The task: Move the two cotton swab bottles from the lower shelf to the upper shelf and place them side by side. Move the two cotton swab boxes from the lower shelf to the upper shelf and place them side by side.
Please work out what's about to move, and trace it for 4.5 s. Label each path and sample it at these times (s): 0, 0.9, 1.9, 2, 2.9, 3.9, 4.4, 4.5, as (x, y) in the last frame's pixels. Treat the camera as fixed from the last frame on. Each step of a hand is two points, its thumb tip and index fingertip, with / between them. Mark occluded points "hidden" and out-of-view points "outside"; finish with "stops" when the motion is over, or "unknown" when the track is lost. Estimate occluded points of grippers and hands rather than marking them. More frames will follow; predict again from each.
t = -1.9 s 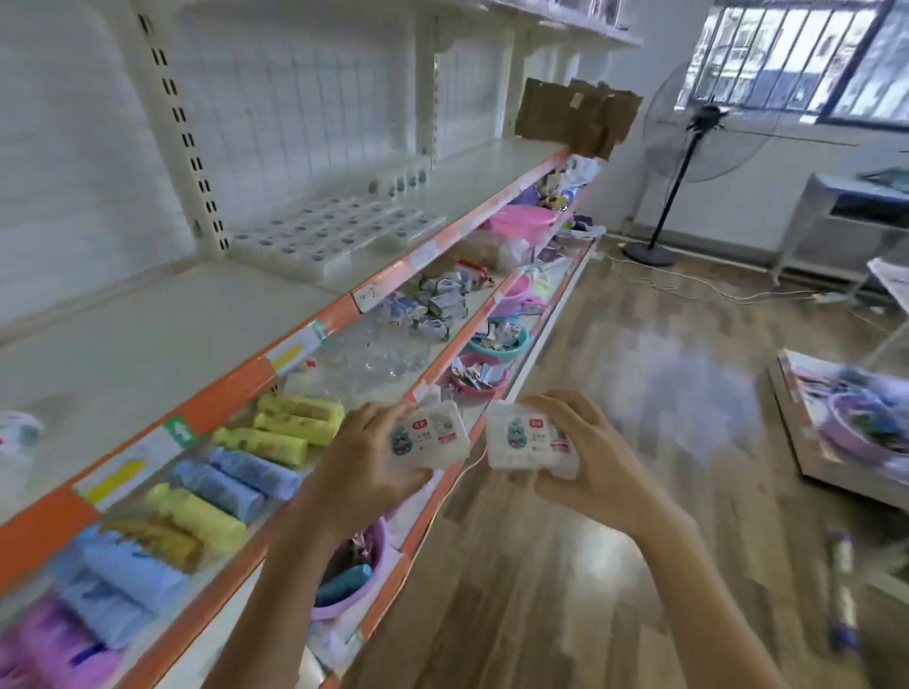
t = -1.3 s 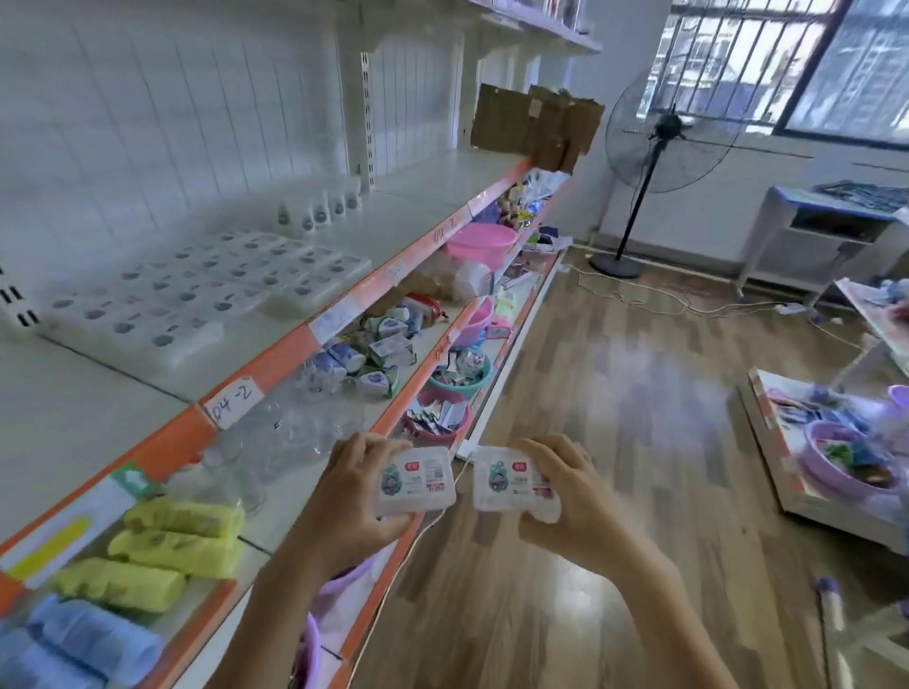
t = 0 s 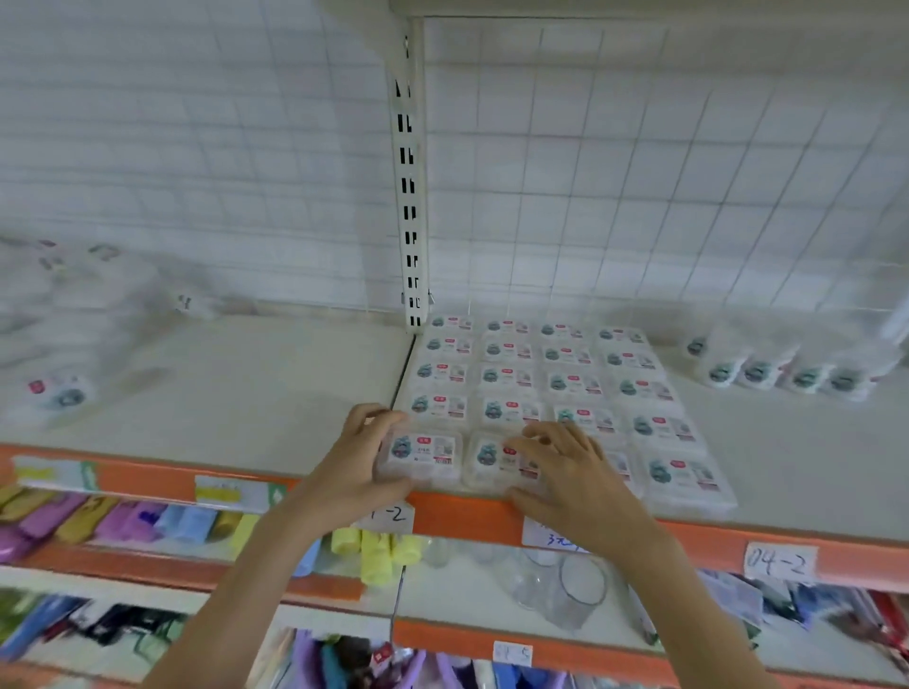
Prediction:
clear rectangular cotton swab box: hidden hidden hidden hidden hidden (47, 287) (71, 293) (67, 294)
left hand: (417, 481)/(415, 412) (424, 471)/(408, 403) outside outside outside outside outside/(26, 283) outside/(17, 284)
right hand: (509, 489)/(504, 448) (506, 481)/(511, 452) outside outside outside (40, 298)/(57, 268) (56, 306)/(83, 276) (56, 308)/(79, 278)

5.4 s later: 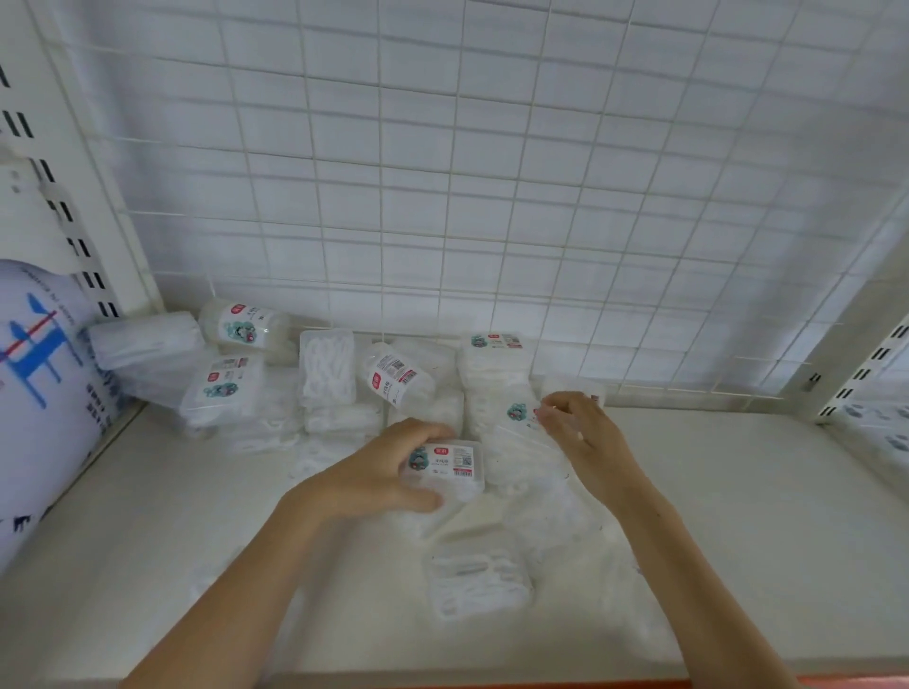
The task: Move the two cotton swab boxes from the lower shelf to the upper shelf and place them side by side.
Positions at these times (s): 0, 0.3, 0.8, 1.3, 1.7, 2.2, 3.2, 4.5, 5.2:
clear rectangular cotton swab box: (443, 466) (440, 462) (414, 435) (661, 606) outside outside outside (886, 403) (907, 409)
clear rectangular cotton swab box: (514, 418) (524, 419) (533, 446) outside outside hidden outside outside outside
left hand: (444, 501)/(459, 439) (427, 498)/(449, 435) (401, 471)/(412, 390) (639, 662)/(674, 542) outside outside outside (892, 415)/(869, 392) outside
right hand: (533, 409)/(536, 409) (514, 452)/(526, 398) (528, 484)/(536, 403) outside/(873, 654) outside unknown

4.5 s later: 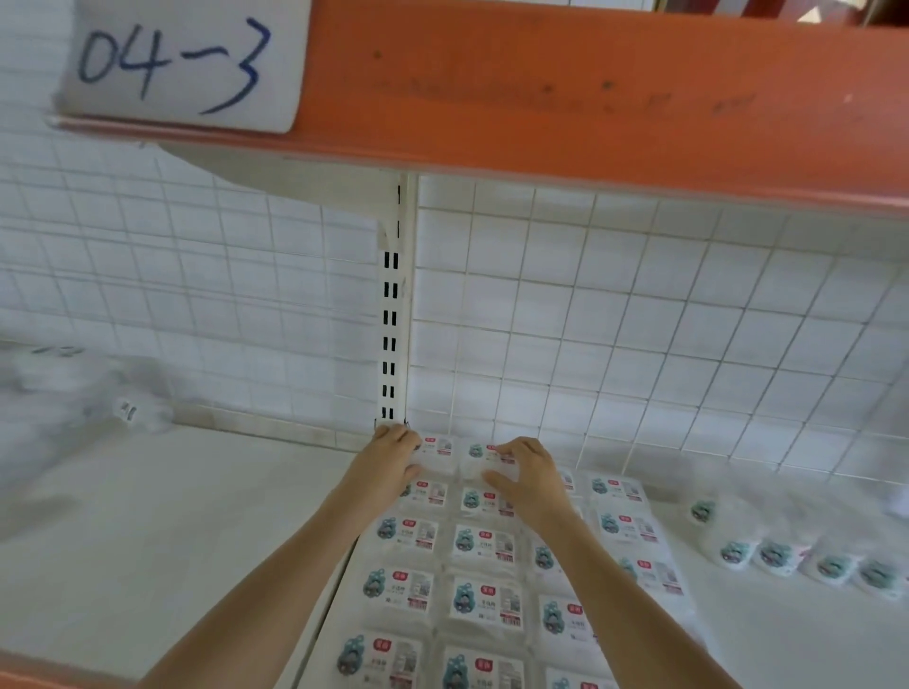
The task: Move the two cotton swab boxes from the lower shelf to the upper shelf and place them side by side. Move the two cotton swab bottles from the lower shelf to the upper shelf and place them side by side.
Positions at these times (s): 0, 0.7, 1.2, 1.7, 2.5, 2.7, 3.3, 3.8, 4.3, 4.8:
left hand: (422, 460)/(422, 436) (439, 608)/(437, 557) outside unknown
right hand: (485, 470)/(497, 446) (517, 609)/(525, 564) outside unknown

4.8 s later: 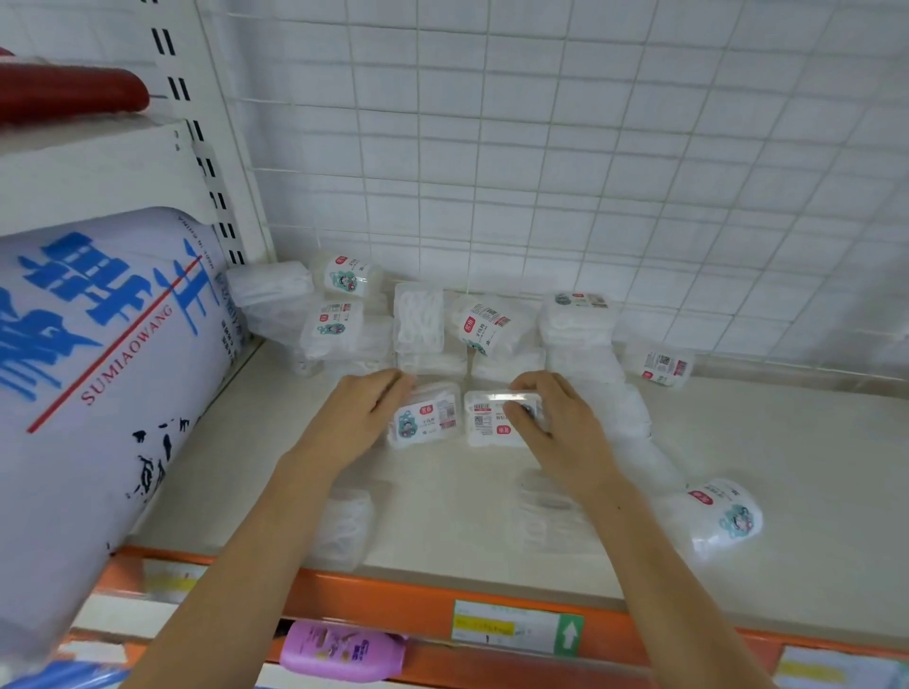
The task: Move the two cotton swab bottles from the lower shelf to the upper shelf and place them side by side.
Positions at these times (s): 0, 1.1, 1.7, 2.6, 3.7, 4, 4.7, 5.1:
clear rectangular cotton swab box: (423, 416) (416, 417) (424, 428) (426, 408) outside outside outside outside
clear rectangular cotton swab box: (501, 418) (494, 451) (502, 440) (497, 417) outside hidden outside outside
left hand: (412, 376)/(408, 397) (413, 448)/(422, 389) (401, 451)/(439, 400) (426, 441)/(430, 374) outside unknown
right hand: (510, 403)/(512, 385) (505, 462)/(472, 404) (515, 419)/(503, 393) (491, 448)/(497, 383) outside unknown

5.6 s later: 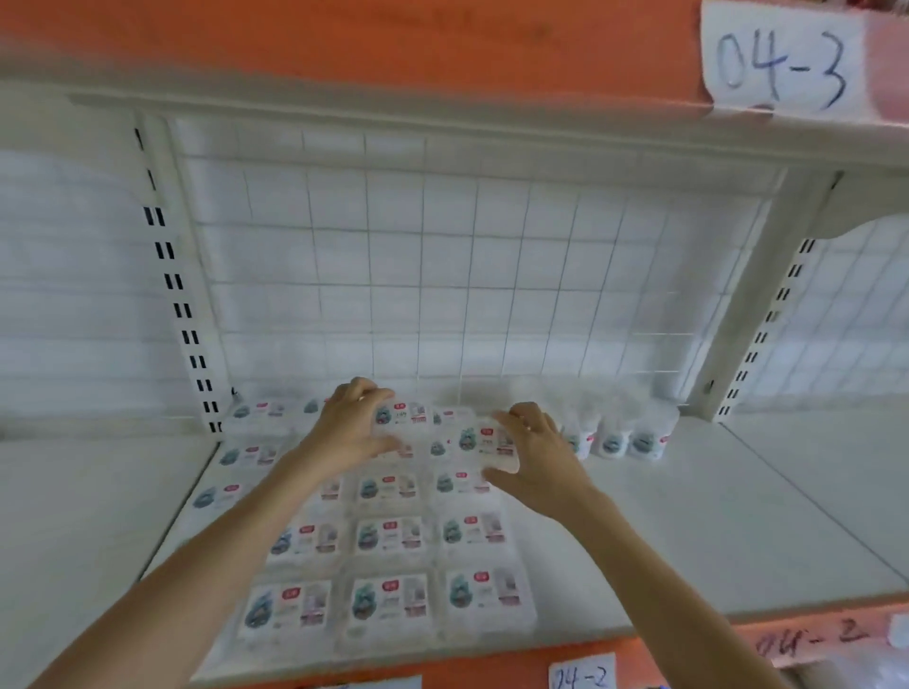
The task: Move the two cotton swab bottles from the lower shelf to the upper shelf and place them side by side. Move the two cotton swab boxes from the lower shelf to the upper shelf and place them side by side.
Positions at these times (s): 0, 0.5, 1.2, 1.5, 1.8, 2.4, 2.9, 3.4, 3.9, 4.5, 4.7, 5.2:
clear rectangular cotton swab box: (484, 440) (443, 404) (442, 405) (451, 407) stops
left hand: (408, 437)/(395, 385) (395, 420)/(380, 384) (391, 425)/(375, 380) (369, 439)/(368, 411) (314, 573)/(314, 537) outside unknown
right hand: (480, 465)/(490, 406) (450, 420)/(452, 386) (437, 427)/(450, 387) (421, 448)/(426, 415) (424, 582)/(427, 554) outside unknown

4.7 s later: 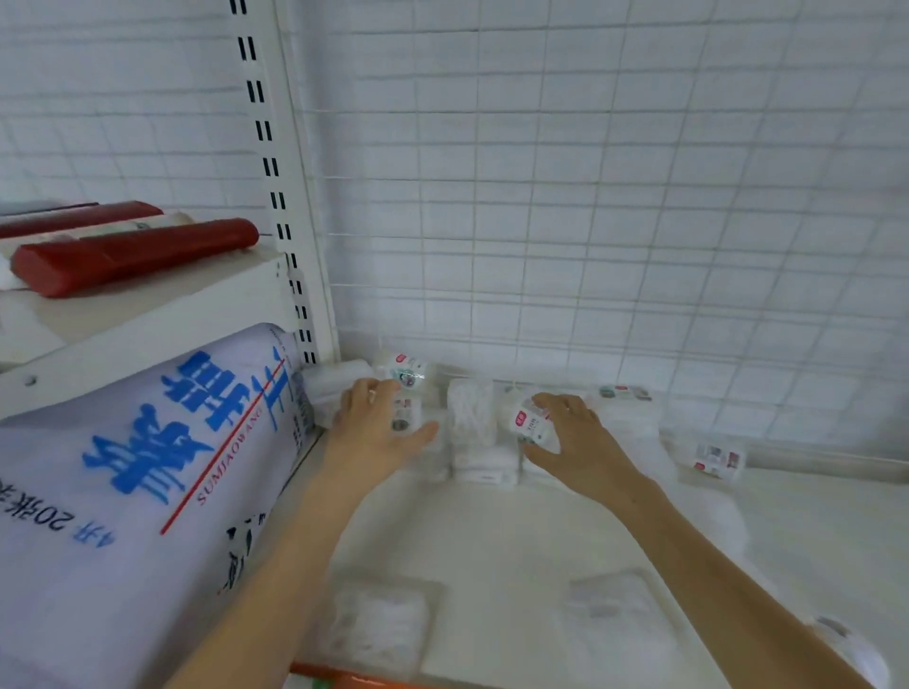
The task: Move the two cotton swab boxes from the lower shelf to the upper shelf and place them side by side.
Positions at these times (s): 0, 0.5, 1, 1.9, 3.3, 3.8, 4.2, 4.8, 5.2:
round clear cotton swab bottle: (411, 374) (415, 374) (494, 486) (504, 525) outside hidden hidden outside outside
round clear cotton swab bottle: (535, 423) (549, 426) (565, 463) (557, 518) hidden hidden hidden hidden outside
left hand: (439, 423)/(404, 386) (433, 386)/(408, 357) (502, 520)/(508, 437) (509, 509)/(520, 476) unknown
right hand: (523, 442)/(533, 395) (538, 441)/(551, 402) (570, 465)/(564, 450) (549, 509)/(550, 473) unknown

